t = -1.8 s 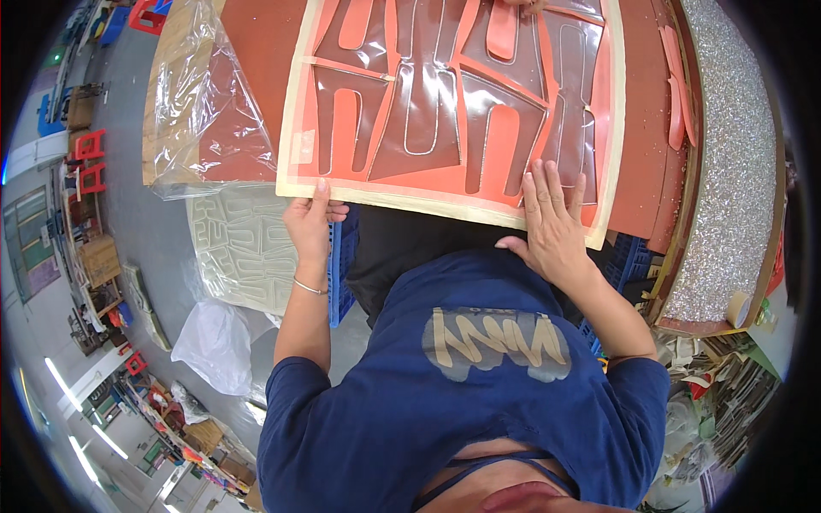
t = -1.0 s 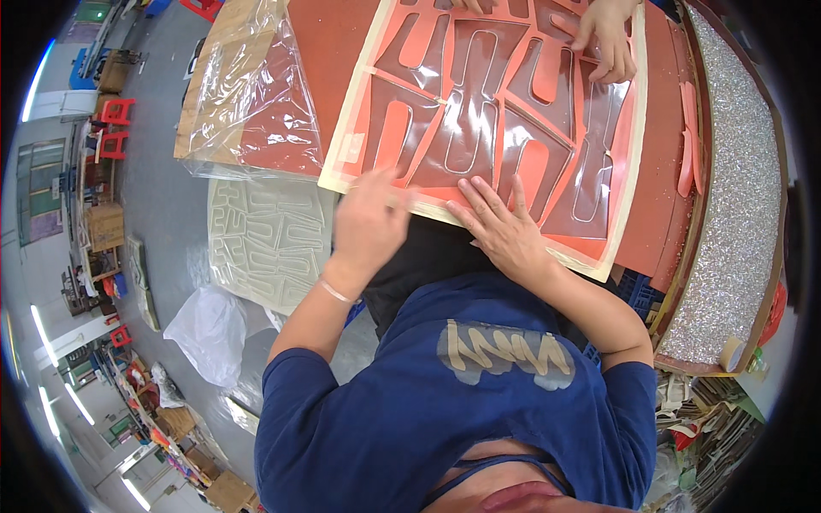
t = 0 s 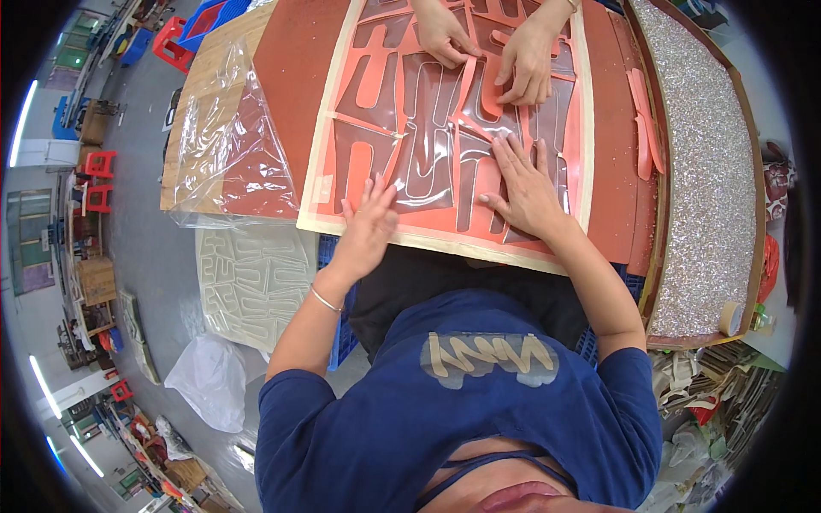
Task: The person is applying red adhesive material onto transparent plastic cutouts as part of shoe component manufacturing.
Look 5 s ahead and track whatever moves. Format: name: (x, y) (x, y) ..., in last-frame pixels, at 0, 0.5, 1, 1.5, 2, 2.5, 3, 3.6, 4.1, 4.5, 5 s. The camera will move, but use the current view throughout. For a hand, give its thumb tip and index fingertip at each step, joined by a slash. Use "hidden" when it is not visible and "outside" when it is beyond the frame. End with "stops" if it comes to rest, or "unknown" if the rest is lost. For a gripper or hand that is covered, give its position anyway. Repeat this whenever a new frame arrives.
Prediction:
long red strip: (643, 139) (643, 139) (643, 139) (643, 139) (643, 139) (643, 139) (643, 139) (643, 139) (643, 139) (643, 139) (641, 113)
left hand: (405, 219)/(383, 186) (462, 109)/(448, 117) (449, 115)/(441, 129) (447, 120)/(434, 129) (445, 119)/(433, 129) (444, 119)/(429, 128) (448, 130)/(435, 123) (479, 238)/(458, 193) (479, 263)/(456, 213) (488, 260)/(469, 202) (488, 219)/(460, 160)
right hand: (483, 195)/(503, 139) (567, 162)/(562, 146) (530, 163)/(528, 160) (535, 169)/(532, 155) (534, 171)/(527, 153) (532, 174)/(525, 158) (536, 172)/(527, 158) (492, 180)/(493, 142) (433, 116)/(435, 81) (478, 60)/(482, 48) (635, 112)/(640, 112)

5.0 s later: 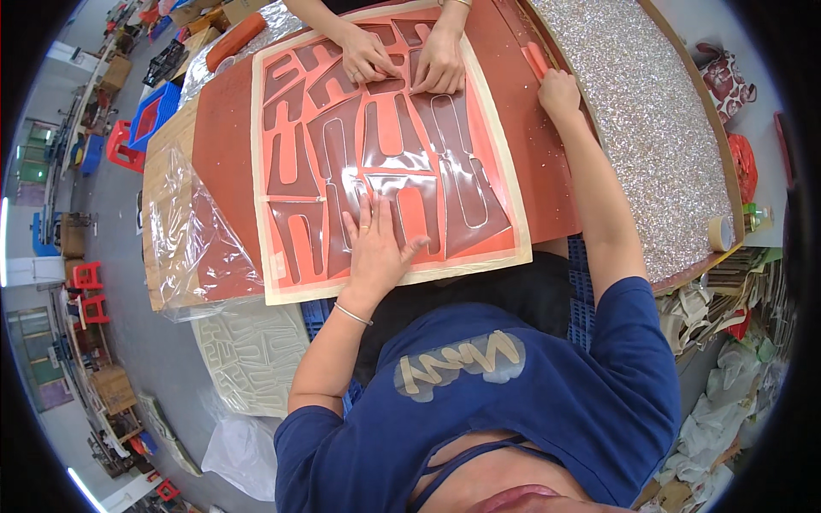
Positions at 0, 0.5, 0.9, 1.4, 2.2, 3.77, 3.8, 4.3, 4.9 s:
long red strip: (550, 80) (450, 226) (470, 221) (457, 151) (455, 155) (458, 162) (460, 162) (446, 156) (446, 156)
long red strip: (539, 58) (539, 58) (539, 58) (539, 58) (539, 58) (539, 58) (539, 58) (539, 58) (546, 93)
left hand: (425, 241)/(382, 197) (435, 190)/(454, 198) (470, 197)/(481, 206) (472, 184)/(483, 197) (475, 192)/(483, 205) (478, 228)/(474, 238) (474, 232)/(468, 237) (476, 235)/(473, 227) (501, 236)/(495, 220)
right hand: (545, 81)/(550, 78) (463, 170)/(465, 162) (451, 154)/(449, 157) (448, 91)/(452, 96) (444, 95)/(452, 99) (476, 153)/(454, 139) (474, 153)/(452, 139) (485, 135)/(477, 127) (540, 84)/(546, 80)

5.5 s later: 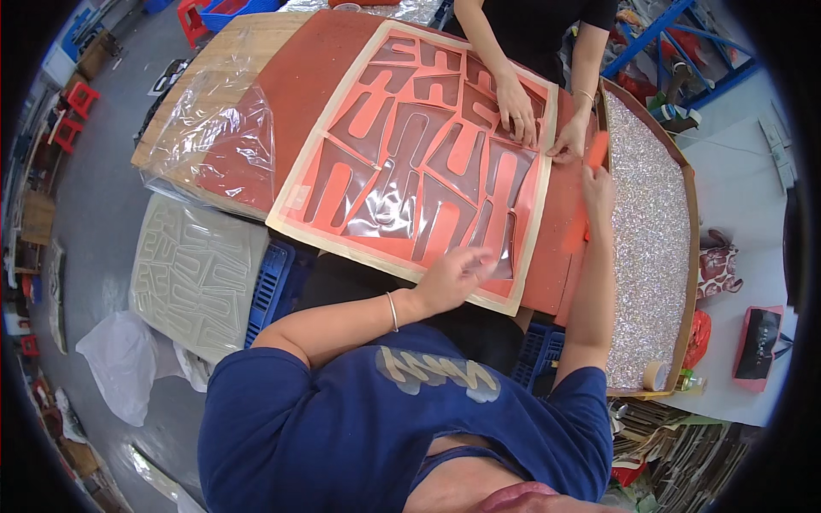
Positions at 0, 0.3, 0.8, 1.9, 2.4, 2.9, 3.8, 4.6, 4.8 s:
long red strip: (588, 190) (467, 210) (407, 166) stops
left hand: (493, 274)/(489, 263) (470, 242)/(469, 259) (390, 197)/(390, 214) (389, 199)/(389, 218) (360, 205)/(364, 185) (362, 222)/(348, 190) (360, 185)/(341, 162) unknown
right hand: (583, 170)/(584, 172) (473, 177)/(468, 178) (431, 115)/(432, 121) (404, 182)/(404, 172) (388, 243)/(387, 220) (434, 157)/(453, 124) (520, 166)/(548, 153) (450, 292)/(484, 250) (401, 306)/(429, 255)

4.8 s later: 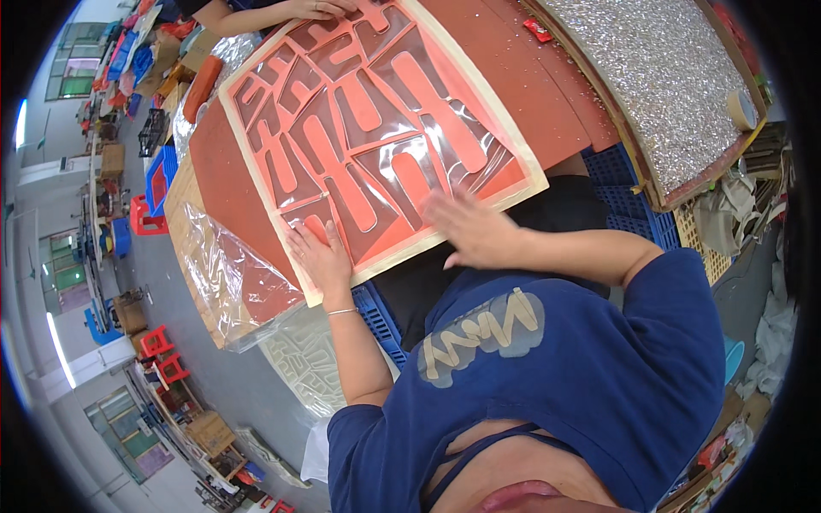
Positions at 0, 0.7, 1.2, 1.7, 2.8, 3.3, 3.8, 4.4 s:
tape-edged clear sheet with red cutouts: (359, 135) (348, 133) (355, 124) (366, 127) (384, 133) (386, 129) (370, 130) (364, 114)
left hand: (330, 224)/(295, 224) (501, 168)/(483, 142) (469, 142)/(470, 149) (482, 163)/(490, 170) (519, 218)/(502, 161) (532, 244)/(531, 222) (328, 275)/(349, 261) (309, 269)/(310, 254)
right hand: (453, 266)/(430, 209) (524, 150)/(521, 128) (488, 171)/(494, 153) (497, 184)/(503, 170) (536, 181)/(525, 188) (506, 192)/(519, 120) (491, 83)/(494, 61) (643, 67)/(649, 50)

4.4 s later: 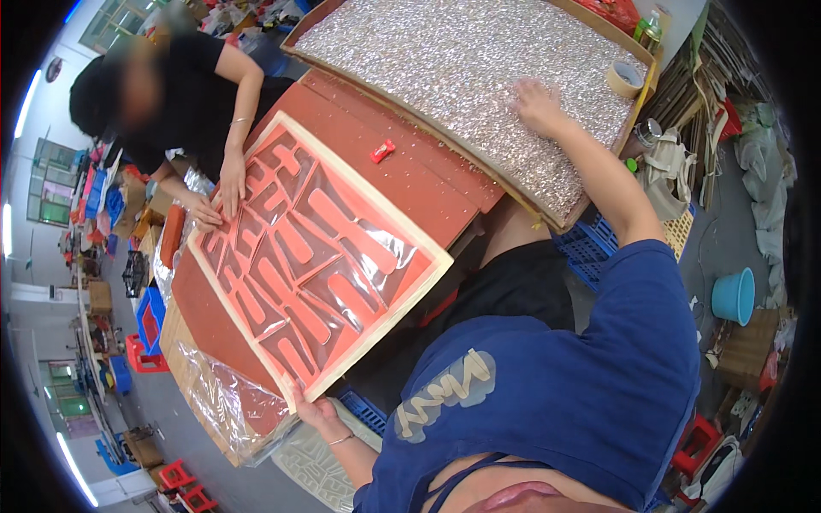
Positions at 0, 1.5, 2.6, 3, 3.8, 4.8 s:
tape-edged clear sheet with red cutouts: (301, 250) (296, 244) (289, 247) (438, 33) (462, 64) (465, 75)
masking tape roll: (625, 78) (625, 78) (625, 78) (625, 78) (626, 76) (539, 66)
left hand: (292, 386)/(291, 374) (289, 378)/(288, 371) (285, 310)/(280, 295) (532, 159)/(512, 106) (512, 131)/(506, 111) (500, 133)/(496, 112)
right hand: (514, 107)/(516, 87) (486, 79)/(479, 70) (395, 337)/(390, 304) (571, 48)/(567, 53) (612, 77)/(631, 63) (525, 78)/(529, 61)

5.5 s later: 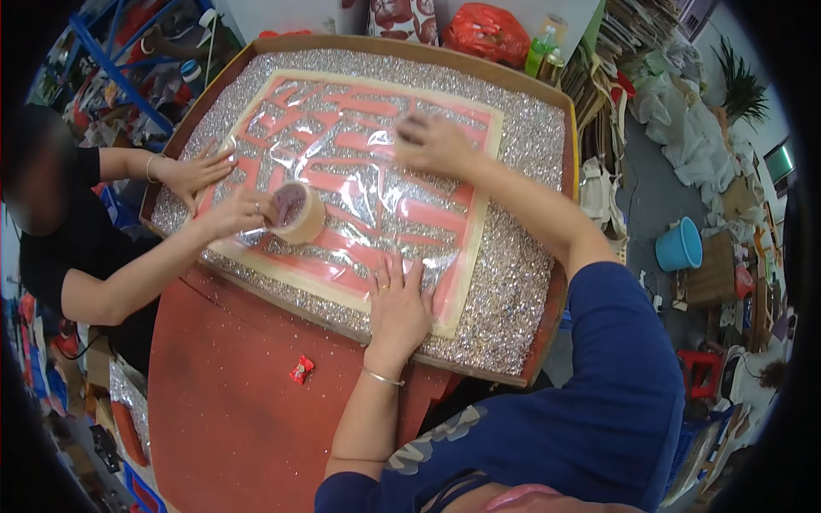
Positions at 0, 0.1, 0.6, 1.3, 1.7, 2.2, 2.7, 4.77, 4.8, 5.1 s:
masking tape roll: (414, 136) (449, 98) (358, 112) (337, 112) (313, 180) (343, 159) (437, 234) (315, 264) (307, 259) (265, 224)
left hand: (429, 292)/(416, 263) (440, 285)/(428, 255) (434, 291)/(419, 263) (440, 285)/(426, 256) (437, 286)/(421, 257) (438, 286)/(423, 258) (438, 289)/(409, 256) (441, 274)/(415, 251) stops
right hand: (403, 165)/(396, 135) (437, 116)/(438, 92) (356, 124)/(354, 110) (335, 132)/(326, 105) (323, 199)/(306, 168) (353, 171)/(343, 140) (444, 251)/(431, 227) (336, 270)/(303, 247) (333, 269)/(300, 246) (272, 240)/(246, 220)

